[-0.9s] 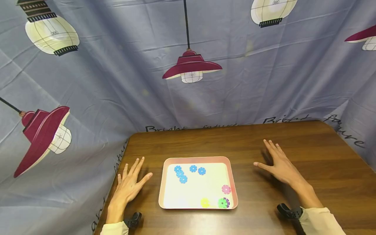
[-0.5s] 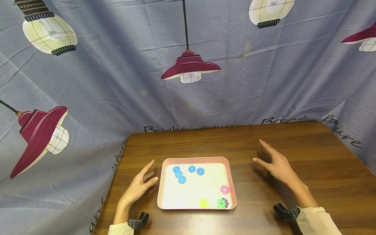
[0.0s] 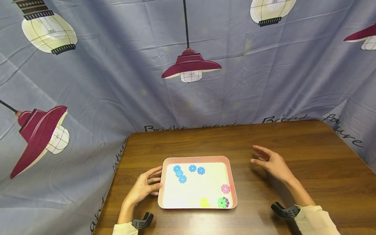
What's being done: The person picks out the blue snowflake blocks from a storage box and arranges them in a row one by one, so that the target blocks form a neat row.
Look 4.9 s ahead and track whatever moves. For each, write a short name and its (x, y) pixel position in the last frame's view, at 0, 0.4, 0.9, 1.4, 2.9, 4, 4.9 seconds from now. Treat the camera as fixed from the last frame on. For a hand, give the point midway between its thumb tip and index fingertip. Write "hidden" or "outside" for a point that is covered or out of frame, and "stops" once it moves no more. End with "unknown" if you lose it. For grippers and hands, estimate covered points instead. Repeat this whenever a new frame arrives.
right hand: (257, 153) (256, 154) (250, 155) (247, 155) (218, 167) (208, 171) (203, 171)

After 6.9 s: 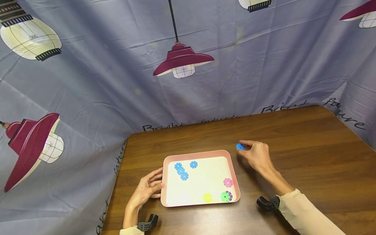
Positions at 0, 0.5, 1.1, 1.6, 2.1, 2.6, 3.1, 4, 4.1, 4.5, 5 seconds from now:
blue snowflake block: (240, 147) (251, 155) (254, 160) stops
right hand: (244, 146) (255, 154) (257, 159) (252, 150) (224, 152) (205, 161) (198, 165) stops

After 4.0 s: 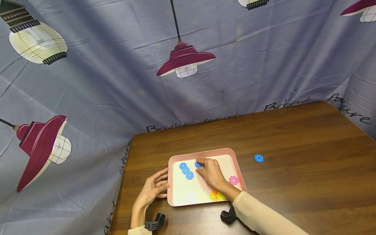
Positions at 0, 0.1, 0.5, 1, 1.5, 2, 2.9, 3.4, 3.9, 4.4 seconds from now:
blue snowflake block: (199, 164) (199, 165) (198, 165) (199, 165) (199, 166) (201, 165) (200, 164) (201, 163) (230, 141) (266, 139)
right hand: (200, 165) (200, 165) (200, 165) (200, 165) (201, 166) (202, 164) (203, 162) (204, 161) (233, 140) (269, 138)

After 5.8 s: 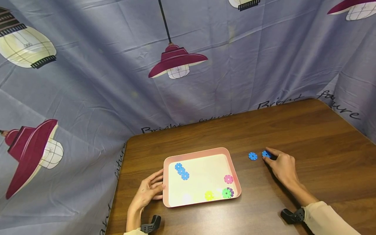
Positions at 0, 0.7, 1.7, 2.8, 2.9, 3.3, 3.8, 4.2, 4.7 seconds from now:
right hand: (270, 153) (270, 152) (262, 144) (229, 142) (226, 143) (218, 148) (208, 154) (202, 159) (194, 167)

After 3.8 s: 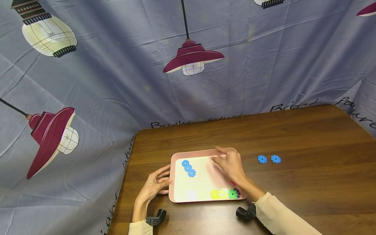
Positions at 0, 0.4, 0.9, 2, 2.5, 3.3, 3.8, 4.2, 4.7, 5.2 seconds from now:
blue snowflake block: (192, 173) (192, 173) (192, 173) (192, 173) (191, 173) (191, 173) (192, 172) (192, 172) (195, 171) (201, 161)
right hand: (218, 153) (210, 158) (202, 165) (193, 171) (193, 172) (193, 173) (193, 172) (194, 172) (196, 170) (203, 160)

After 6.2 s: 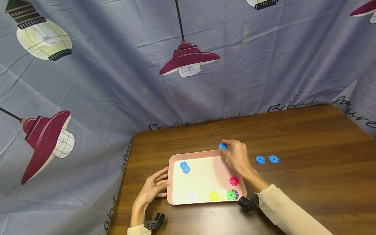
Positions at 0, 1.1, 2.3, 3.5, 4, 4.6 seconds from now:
blue snowflake block: (223, 146) (254, 146) (284, 154) (287, 157) stops
right hand: (226, 146) (257, 144) (288, 152) (291, 155) stops

